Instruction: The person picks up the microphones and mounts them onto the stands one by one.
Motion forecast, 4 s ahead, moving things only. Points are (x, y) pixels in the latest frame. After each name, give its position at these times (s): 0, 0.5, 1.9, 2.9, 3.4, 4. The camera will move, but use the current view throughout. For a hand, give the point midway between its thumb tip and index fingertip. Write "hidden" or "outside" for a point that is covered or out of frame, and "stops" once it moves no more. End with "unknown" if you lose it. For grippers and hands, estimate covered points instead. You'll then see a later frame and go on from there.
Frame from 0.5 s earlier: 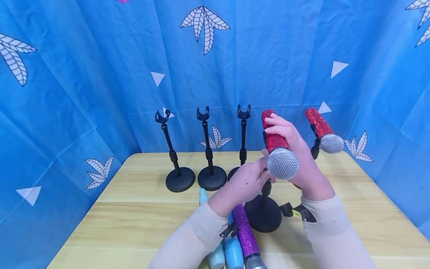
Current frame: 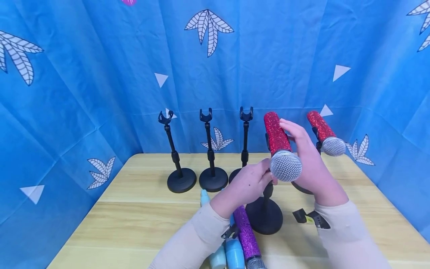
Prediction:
left hand: (274, 174) (274, 174) (271, 183) stops
right hand: (276, 145) (275, 158) (259, 207) stops

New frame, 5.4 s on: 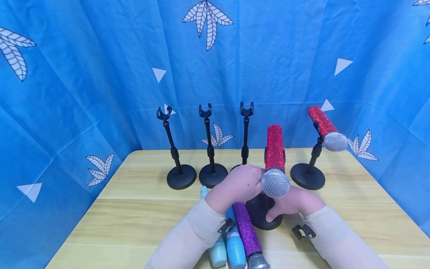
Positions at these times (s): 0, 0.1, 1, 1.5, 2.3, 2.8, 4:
left hand: (263, 185) (263, 185) (271, 181) (272, 181) (269, 182) stops

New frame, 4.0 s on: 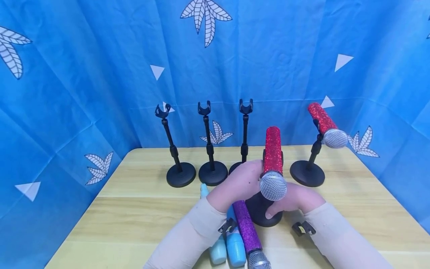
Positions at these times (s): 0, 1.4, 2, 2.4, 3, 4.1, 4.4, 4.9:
red glitter microphone: (273, 163) (275, 165) (275, 161) (276, 161) (276, 162) (288, 133) (287, 129) (286, 125)
black microphone stand: (266, 198) (267, 199) (268, 198) (269, 197) (268, 198) (280, 159) (279, 156) (278, 153)
left hand: (267, 177) (272, 181) (273, 178) (264, 187) (261, 221) (275, 189) (275, 183) (274, 178)
right hand: (265, 201) (262, 202) (265, 201) (264, 201) (271, 219) (276, 185) (277, 180) (276, 174)

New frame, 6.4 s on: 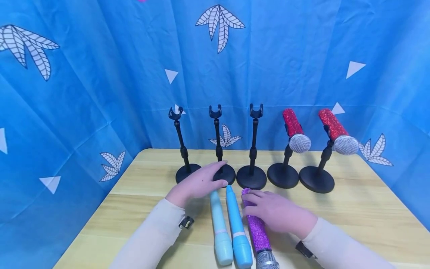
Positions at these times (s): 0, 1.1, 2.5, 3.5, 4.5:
purple glitter microphone: (259, 232) (289, 184) (279, 102) (269, 112) (260, 121)
black microphone stand: (253, 152) (253, 155) (256, 180) stops
left hand: (225, 171) (257, 138) (260, 174) stops
right hand: (250, 216) (278, 189) (270, 113) (259, 117) (253, 129)

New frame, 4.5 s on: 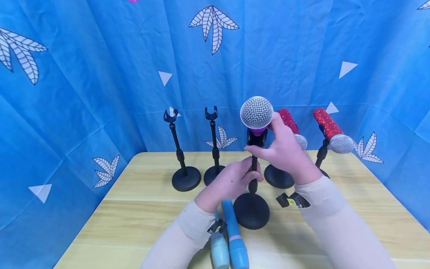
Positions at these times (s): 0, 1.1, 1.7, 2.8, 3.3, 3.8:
purple glitter microphone: (257, 122) (257, 143) (258, 146) stops
right hand: (251, 131) (250, 134) (247, 137) (255, 175) (252, 212) (252, 212)

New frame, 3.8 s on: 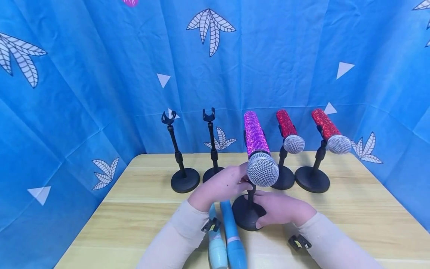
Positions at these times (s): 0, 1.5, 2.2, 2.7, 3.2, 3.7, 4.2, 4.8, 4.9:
purple glitter microphone: (258, 148) (258, 148) (258, 148) (259, 148) (258, 148) (256, 158) (256, 162) (256, 172) (256, 172)
black microphone stand: (251, 187) (252, 187) (251, 187) (251, 188) (251, 188) (251, 193) (250, 196) (250, 201) (250, 201)

